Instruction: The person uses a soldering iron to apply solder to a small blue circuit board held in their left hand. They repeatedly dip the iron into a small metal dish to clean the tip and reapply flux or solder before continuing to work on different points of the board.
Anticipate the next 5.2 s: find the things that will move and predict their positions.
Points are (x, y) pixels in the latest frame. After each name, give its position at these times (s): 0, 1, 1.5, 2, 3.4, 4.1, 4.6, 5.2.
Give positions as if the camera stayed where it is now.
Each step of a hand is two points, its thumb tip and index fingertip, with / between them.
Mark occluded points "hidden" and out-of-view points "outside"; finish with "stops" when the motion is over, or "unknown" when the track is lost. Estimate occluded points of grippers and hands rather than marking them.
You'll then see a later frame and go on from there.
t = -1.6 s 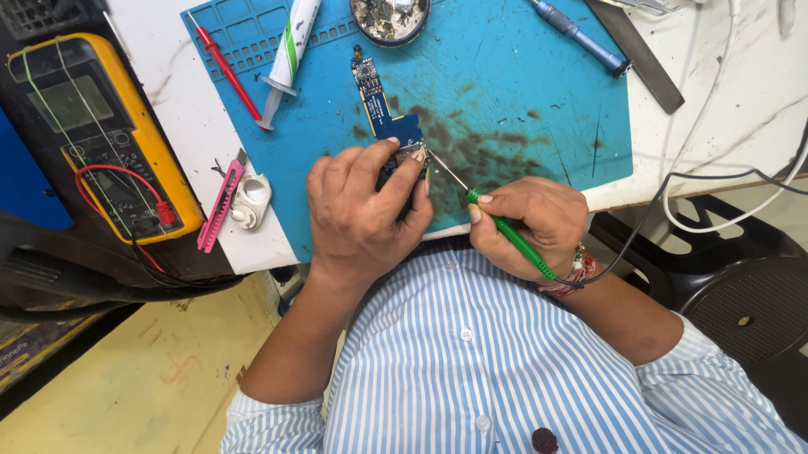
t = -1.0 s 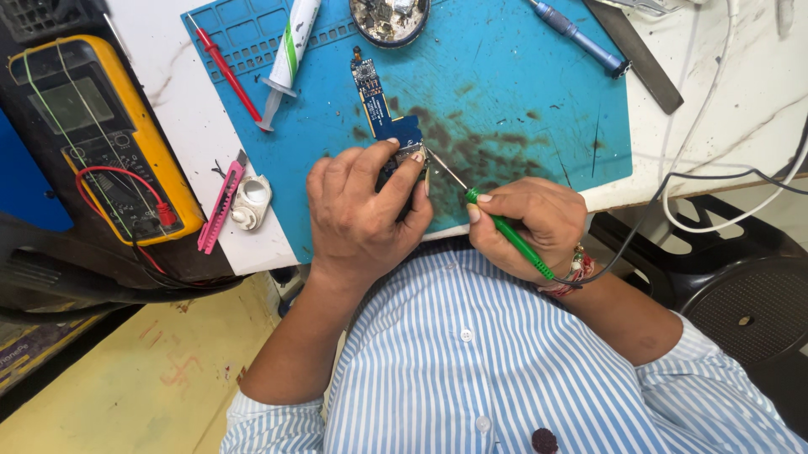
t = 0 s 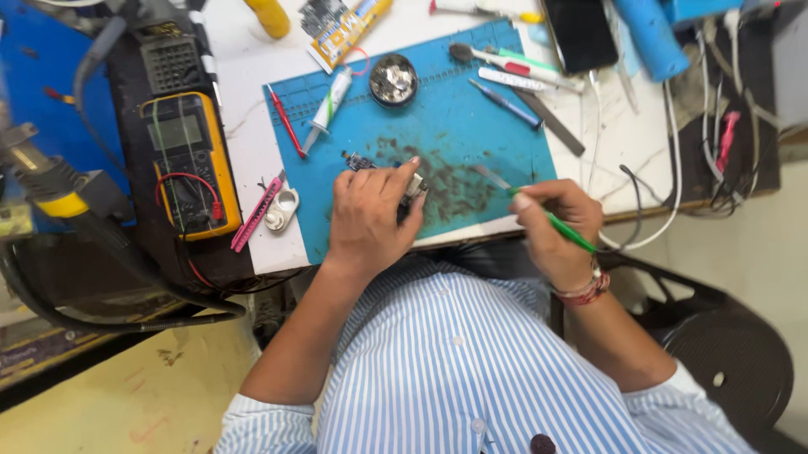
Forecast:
green-handled soldering iron: (538, 209) (449, 191) (496, 161) (485, 176) stops
small blue circuit board: (385, 174) (393, 156) (421, 175) (432, 149) (431, 157) stops
left hand: (414, 206)/(414, 163) (410, 220)/(384, 177) (415, 185)/(415, 144) (419, 163)/(409, 132) (427, 168)/(417, 146) stops
right hand: (522, 196)/(525, 190) (431, 210)/(430, 162) (489, 165)/(481, 132) (474, 173)/(477, 159) (467, 180)/(477, 172) stops

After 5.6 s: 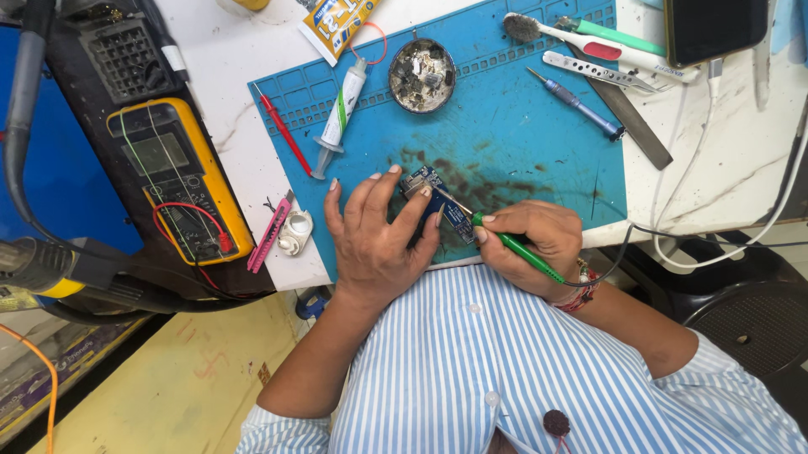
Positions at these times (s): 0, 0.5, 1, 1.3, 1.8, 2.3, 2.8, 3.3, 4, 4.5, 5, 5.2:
green-handled soldering iron: (496, 233) (497, 232) (497, 232) (496, 232) (496, 234) (498, 233) (498, 233) (499, 233) (550, 211) hidden hidden hidden
small blue circuit board: (442, 204) (443, 204) (443, 205) (443, 204) (443, 204) (443, 204) (443, 203) (443, 202) (439, 194) (440, 189) stops
right hand: (480, 230)/(490, 223) (481, 230)/(491, 221) (480, 230)/(489, 222) (477, 230)/(487, 223) (480, 231)/(490, 224) (480, 231)/(492, 224) (480, 228)/(493, 223) (481, 229)/(492, 223) (537, 205)/(549, 199) unknown

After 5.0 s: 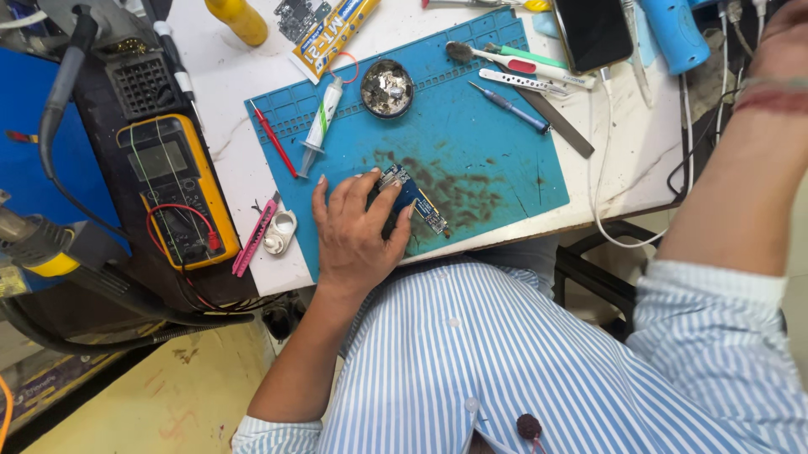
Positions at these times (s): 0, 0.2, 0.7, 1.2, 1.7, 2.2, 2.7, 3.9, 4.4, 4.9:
blue precision screwdriver: (510, 107) (510, 107) (493, 109) (482, 113) (429, 102) (462, 80) (481, 142) (431, 206) stops
left hand: (407, 211)/(395, 184) (407, 210)/(394, 182) (399, 191)/(372, 151) (402, 115)/(354, 65) (404, 116)/(356, 71) (408, 114)/(356, 72) (386, 145)/(354, 101) (396, 209)/(384, 189) stops

